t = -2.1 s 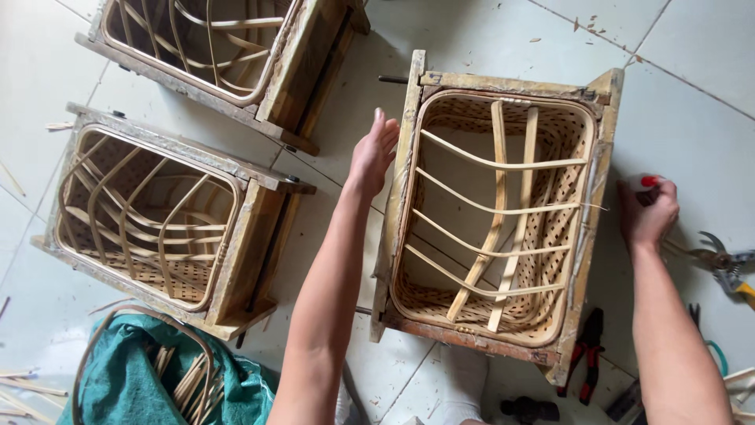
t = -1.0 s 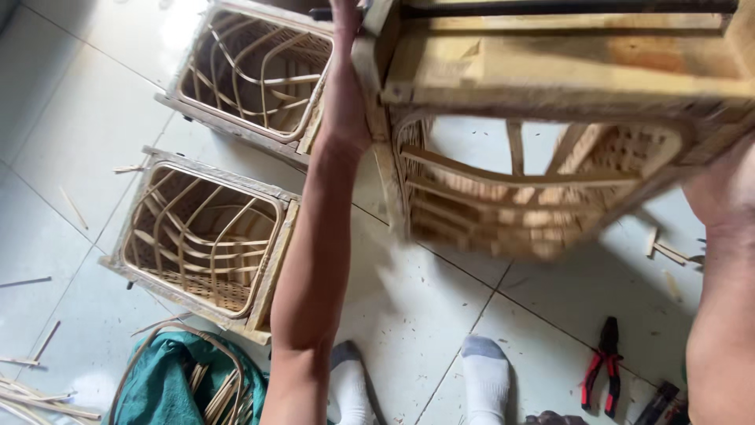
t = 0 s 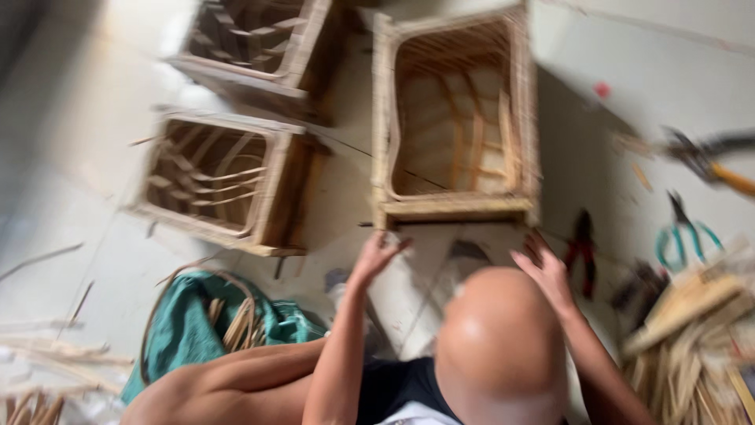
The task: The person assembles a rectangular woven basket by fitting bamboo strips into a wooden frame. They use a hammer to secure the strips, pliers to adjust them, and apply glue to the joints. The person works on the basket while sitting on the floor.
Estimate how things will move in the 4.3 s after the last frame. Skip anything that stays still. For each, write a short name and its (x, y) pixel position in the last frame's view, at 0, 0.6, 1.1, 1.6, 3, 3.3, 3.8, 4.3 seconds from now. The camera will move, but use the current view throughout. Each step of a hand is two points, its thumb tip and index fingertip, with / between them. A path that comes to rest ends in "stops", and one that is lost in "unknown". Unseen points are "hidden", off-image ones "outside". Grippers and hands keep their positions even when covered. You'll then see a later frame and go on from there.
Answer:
woven basket in wooden frame: (454, 120) (422, 111) (419, 122) (445, 140) (465, 140) (460, 142) (471, 137) (477, 136)
knife with long wooden handle: (633, 296) (633, 296) (618, 312) (574, 228) (456, 188) (468, 198) (303, 170) (281, 173)
left hand: (406, 241)/(388, 228) (430, 194)/(424, 185) (461, 184)/(452, 167) (478, 221)/(473, 194) (485, 219)/(490, 195) (482, 217)/(487, 192) (386, 203)/(383, 192) (394, 205)/(384, 192)
right hand: (515, 257)/(526, 233) (584, 306)/(587, 305) (597, 327)/(621, 325) (607, 292)/(625, 281) (551, 241)/(537, 214) (562, 236)/(544, 211) (441, 222)/(433, 204) (416, 231)/(420, 222)

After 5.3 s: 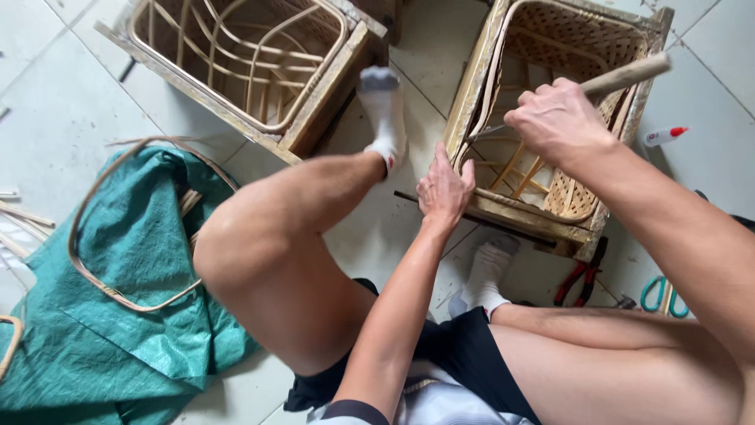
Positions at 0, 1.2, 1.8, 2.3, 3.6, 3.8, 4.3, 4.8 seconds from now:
woven basket in wooden frame: (554, 124) (555, 99) (575, 97) (582, 96) (570, 82) (564, 82) (566, 94) (565, 109)
knife with long wooden handle: (566, 98) outside outside outside outside outside outside outside
left hand: (472, 161)/(439, 142) (510, 111)/(459, 75) (512, 108)/(468, 64) (499, 121)/(463, 69) (500, 115)/(458, 68) (506, 108)/(456, 68) (506, 103)/(454, 71) (497, 116)/(463, 81)
right hand: (526, 126)/(529, 128) outside outside outside outside outside (538, 14)/(543, 4) outside

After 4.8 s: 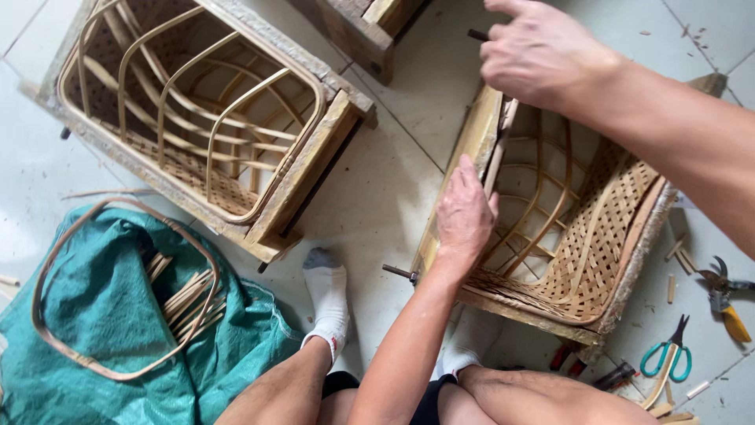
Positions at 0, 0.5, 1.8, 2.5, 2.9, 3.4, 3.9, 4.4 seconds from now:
woven basket in wooden frame: (566, 201) (548, 204) (524, 205) (533, 210) (534, 209) (537, 204) (529, 230) (534, 236)
knife with long wooden handle: (519, 59) outside (742, 151) (737, 217) (733, 188) outside outside outside
left hand: (494, 192)/(460, 154) (477, 198)/(454, 159) (612, 134)/(595, 91) (644, 263)/(585, 203) (626, 265)/(592, 208) (614, 246)/(589, 211) (511, 340)/(535, 319) (508, 351)/(539, 328)
right hand: (517, 72)/(534, 74) (737, 190)/(735, 185) (711, 150)/(713, 147) (696, 195)/(699, 209) (691, 180)/(705, 197) (737, 232)/(739, 233) (584, 395)/(574, 399) (584, 396)/(572, 400)

